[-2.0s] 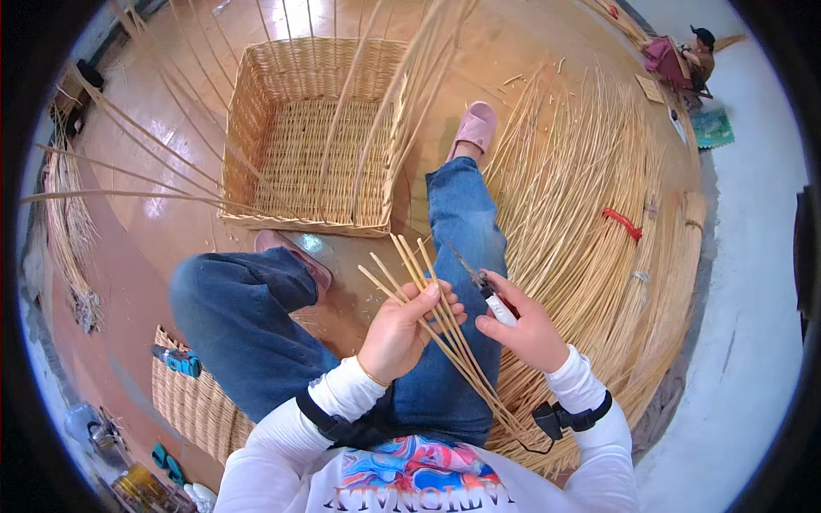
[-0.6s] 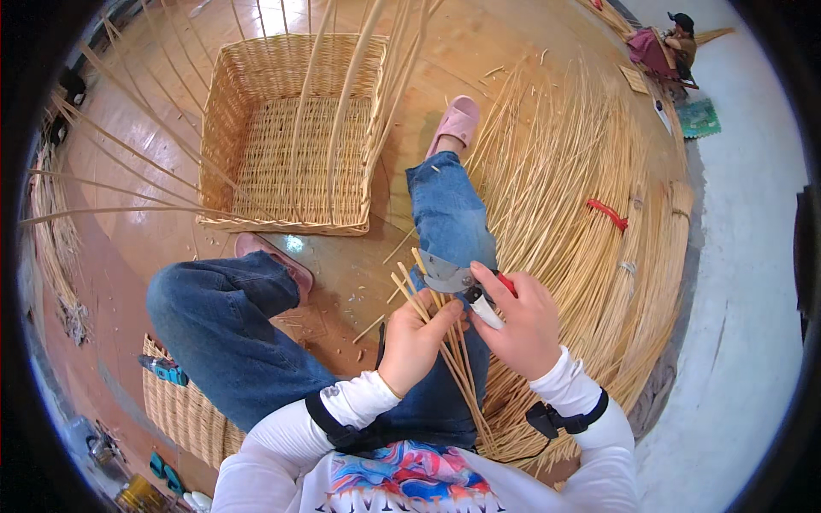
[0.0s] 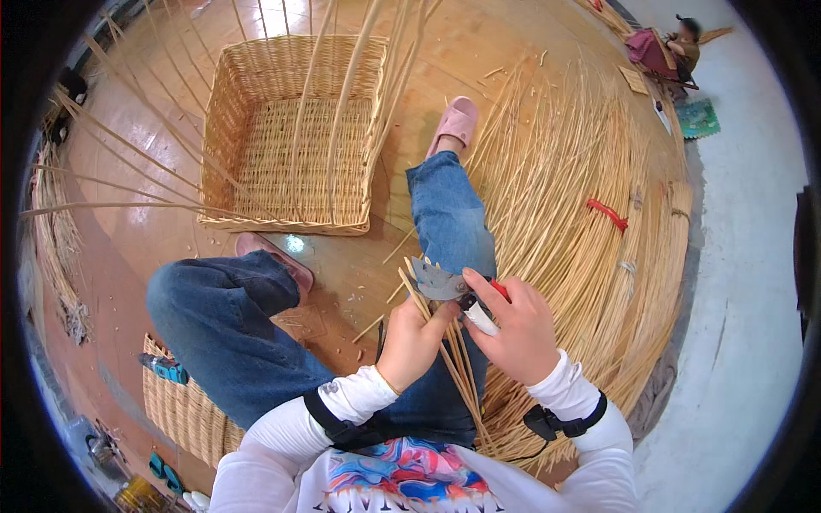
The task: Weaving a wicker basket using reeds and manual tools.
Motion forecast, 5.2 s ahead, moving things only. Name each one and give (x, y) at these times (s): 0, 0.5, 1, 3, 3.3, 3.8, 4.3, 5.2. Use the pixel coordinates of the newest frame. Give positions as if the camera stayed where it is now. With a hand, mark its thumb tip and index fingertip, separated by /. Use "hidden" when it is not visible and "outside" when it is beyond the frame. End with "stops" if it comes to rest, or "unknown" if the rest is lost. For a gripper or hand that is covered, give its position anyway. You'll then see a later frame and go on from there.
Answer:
small bunch of reeds: (445, 340) (451, 347) (434, 331) (375, 305) stops
single long reed: hidden hidden hidden (483, 232) (477, 222) (466, 236) (470, 235) hidden
left hand: (450, 303)/(453, 300) (449, 301)/(450, 296) (431, 284)/(438, 285) (341, 272)/(348, 270) (341, 271)/(348, 269) (346, 270)/(353, 270) stops
right hand: (477, 315)/(469, 273) (475, 328)/(473, 284) (536, 311)/(542, 295) (400, 231)/(406, 233) (399, 225)/(400, 227) (391, 233)/(394, 234) (385, 229)/(390, 228) (375, 236)/(381, 238)

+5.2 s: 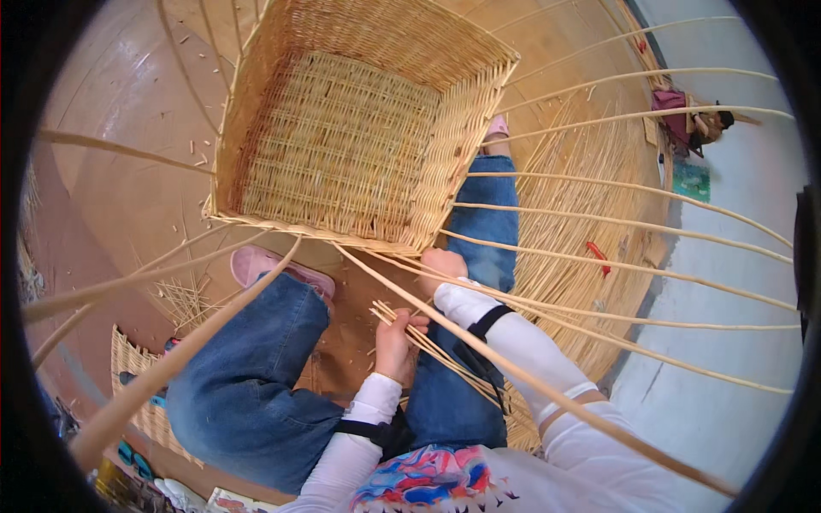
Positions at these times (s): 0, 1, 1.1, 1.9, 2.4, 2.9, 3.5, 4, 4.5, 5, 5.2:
rectangular wicker basket with upright stakes: (353, 135) (501, 167) (636, 234) (427, 158) (406, 158) (406, 158) (406, 158) (407, 147) (404, 158) (401, 149) (399, 159)
small bunch of reeds: (430, 346) (421, 343) (417, 343) (443, 345) (465, 355) (456, 347) (463, 344) (429, 300) (420, 288) (461, 317) (476, 328)
single long reed: hidden hidden hidden hidden hidden (541, 350) (453, 294) (494, 318) (537, 342) (578, 364) (595, 363)
left hand: (402, 311)/(410, 311) (349, 298)/(362, 300) (346, 301)/(359, 303) (384, 307)/(400, 301) (451, 315)/(455, 309) (437, 297)/(441, 297) (446, 288)/(453, 288) (444, 288)/(455, 286) (441, 286)/(452, 282) (444, 271)/(452, 271) (447, 273)/(455, 277)
right hand: (428, 266)/(431, 268) (486, 302)/(490, 261) (486, 396)/(553, 341) (564, 302)/(569, 294) (473, 353)/(474, 341) (480, 309)/(482, 307) (458, 302)/(463, 303) (446, 303)/(446, 301) (440, 296)/(444, 297) (444, 309)/(453, 299) (455, 301)/(465, 298)

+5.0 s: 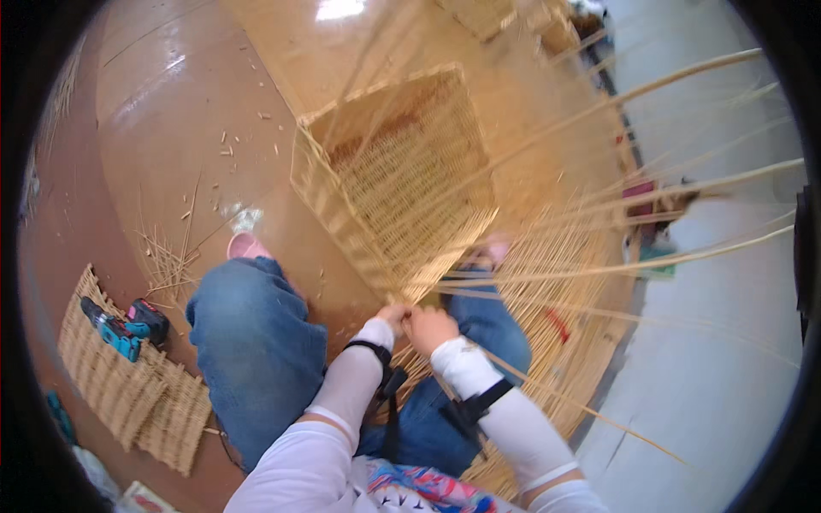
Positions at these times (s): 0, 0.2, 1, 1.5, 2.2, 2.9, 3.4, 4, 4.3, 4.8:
rectangular wicker basket with upright stakes: (395, 180) (392, 188) (393, 193) (398, 196) (428, 159) (443, 205) (443, 205) (428, 201) (426, 199) (415, 193)
small bunch of reeds: (424, 349) (438, 362) (428, 347) (424, 343) (403, 338) (448, 361) (439, 375) (447, 373) stops
single long reed: (539, 385) (555, 381) hidden hidden hidden hidden hidden hidden hidden hidden
single long reed: hidden hidden hidden hidden hidden hidden (490, 354) (489, 352) (491, 349) (477, 332)
left hand: (413, 307)/(420, 307) (415, 308)/(422, 311) (420, 323)/(426, 321) (411, 315)/(420, 315) (347, 268)/(361, 275) (437, 320)/(445, 317) (426, 321)/(433, 321) (428, 307)/(437, 313) (431, 309)/(440, 313) (435, 313)/(443, 318)
right hand: (410, 324)/(419, 319) (421, 320)/(431, 321) (420, 318)/(429, 328) (416, 317)/(424, 322) (439, 278)/(434, 263) (469, 338)/(465, 327) (475, 345)/(477, 344) (473, 341)/(476, 346) (475, 338)/(480, 341) (451, 320)/(459, 327)

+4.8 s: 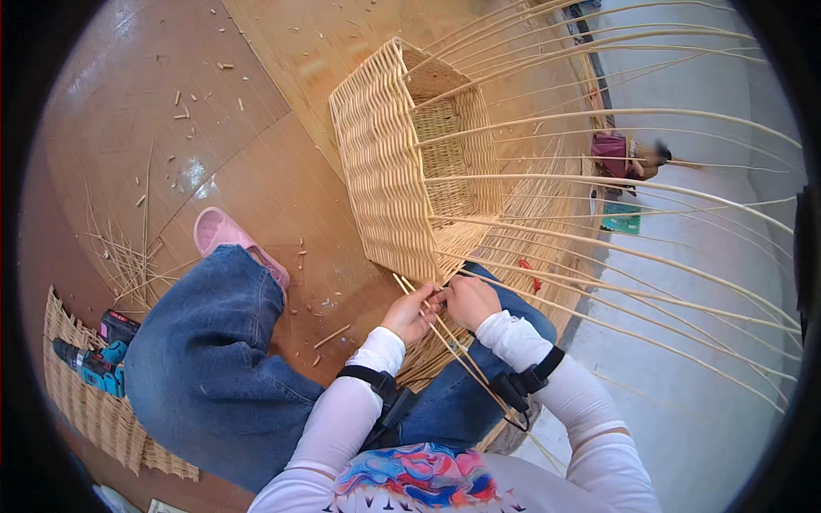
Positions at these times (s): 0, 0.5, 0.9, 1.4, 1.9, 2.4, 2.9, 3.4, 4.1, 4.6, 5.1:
rectangular wicker basket with upright stakes: (413, 160) (413, 161) (401, 193) (443, 160) (448, 148) (435, 168) (432, 166) (423, 166) (421, 168) (427, 166) (451, 180)
small bunch of reeds: (449, 341) (451, 341) (438, 336) (444, 330) (423, 323) (423, 326) (431, 329) (435, 327) (409, 295) (425, 311) hidden
single long reed: hidden hidden hidden hidden (481, 293) (494, 319) (499, 317) (510, 314) (466, 292) (543, 335) (543, 335)
left hand: (428, 283)/(437, 288) (428, 283)/(435, 288) (402, 280)/(416, 284) (424, 285)/(432, 280) (362, 189)/(378, 211) (398, 251)/(411, 262) (402, 254)/(415, 262) (409, 262)/(419, 267) (413, 268)/(420, 270) (408, 255)/(416, 259) (413, 259)/(404, 273)
right hand: (449, 292)/(456, 298) (438, 296)/(449, 294) (463, 316)/(464, 316) (477, 280)/(473, 273) (454, 274)/(456, 275) (465, 293)/(466, 290) (459, 295)/(461, 292) (435, 280)/(446, 285) (420, 283)/(435, 286) (443, 342)/(446, 326) (537, 402)/(538, 395)

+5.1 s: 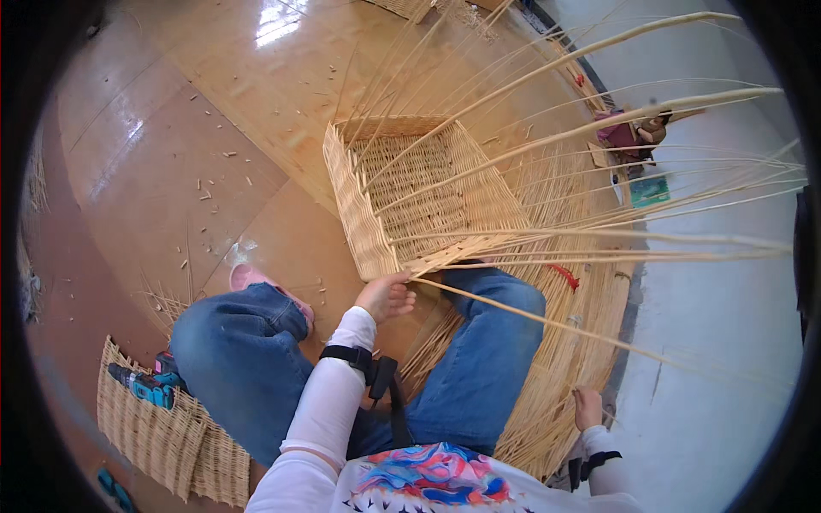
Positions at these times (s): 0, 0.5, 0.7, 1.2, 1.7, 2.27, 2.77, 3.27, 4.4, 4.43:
rectangular wicker basket with upright stakes: (417, 195) (413, 218) (411, 219) (414, 215) (424, 216) (389, 246) (380, 247) (381, 290) (468, 330) (479, 336)
single long reed: (545, 321) (536, 369) (532, 364) (534, 379) hidden hidden hidden hidden hidden hidden
left hand: (406, 271)/(403, 286) (443, 328)/(444, 344) (443, 328)/(454, 335) (435, 333)/(449, 329) (434, 329)/(446, 331) (348, 291)/(364, 297) (274, 274)/(284, 294) (277, 292)/(283, 305) (345, 258)/(349, 245) (334, 253)/(339, 241)
right hand: (580, 394)/(580, 388) (454, 360)/(452, 347) (452, 346)/(453, 342) (440, 344)/(439, 347) (438, 349)/(436, 346) (509, 278)/(505, 275) (434, 247)/(440, 196) (390, 267)/(403, 197) (374, 290)/(390, 230) (379, 304)/(396, 241)

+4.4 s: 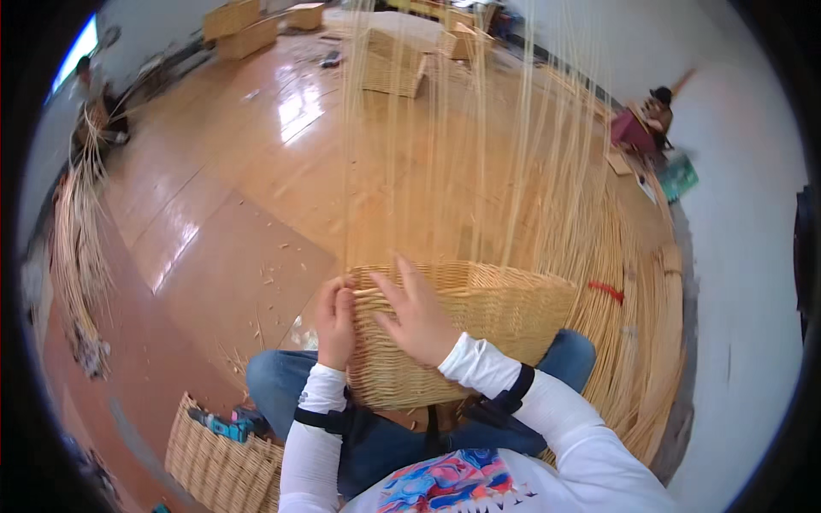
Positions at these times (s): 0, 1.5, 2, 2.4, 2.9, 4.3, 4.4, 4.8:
rectangular wicker basket with upright stakes: (455, 331) (367, 299) (371, 287) (378, 276) (370, 279) (446, 333) stops
yellow tape measure: hidden (501, 476) (519, 462) (591, 405) (591, 405) hidden hidden hidden
dark metal weaving awl: hidden (504, 479) (504, 479) (495, 487) (503, 476) (451, 279) (449, 278) (440, 277)
left hand: (355, 293)/(359, 286) (284, 247)/(268, 236) (305, 244)/(292, 232) (320, 249)/(307, 229) (298, 238)/(290, 232) (420, 255)/(409, 256) (421, 252)/(410, 253) (423, 244)/(413, 244)
right hand: (381, 316)/(381, 274) (505, 479)/(508, 477) (485, 469)/(490, 475) (490, 480)/(488, 486) (485, 473)/(484, 476) (452, 276)/(457, 270) (447, 274)/(456, 269) (442, 269)/(445, 272)

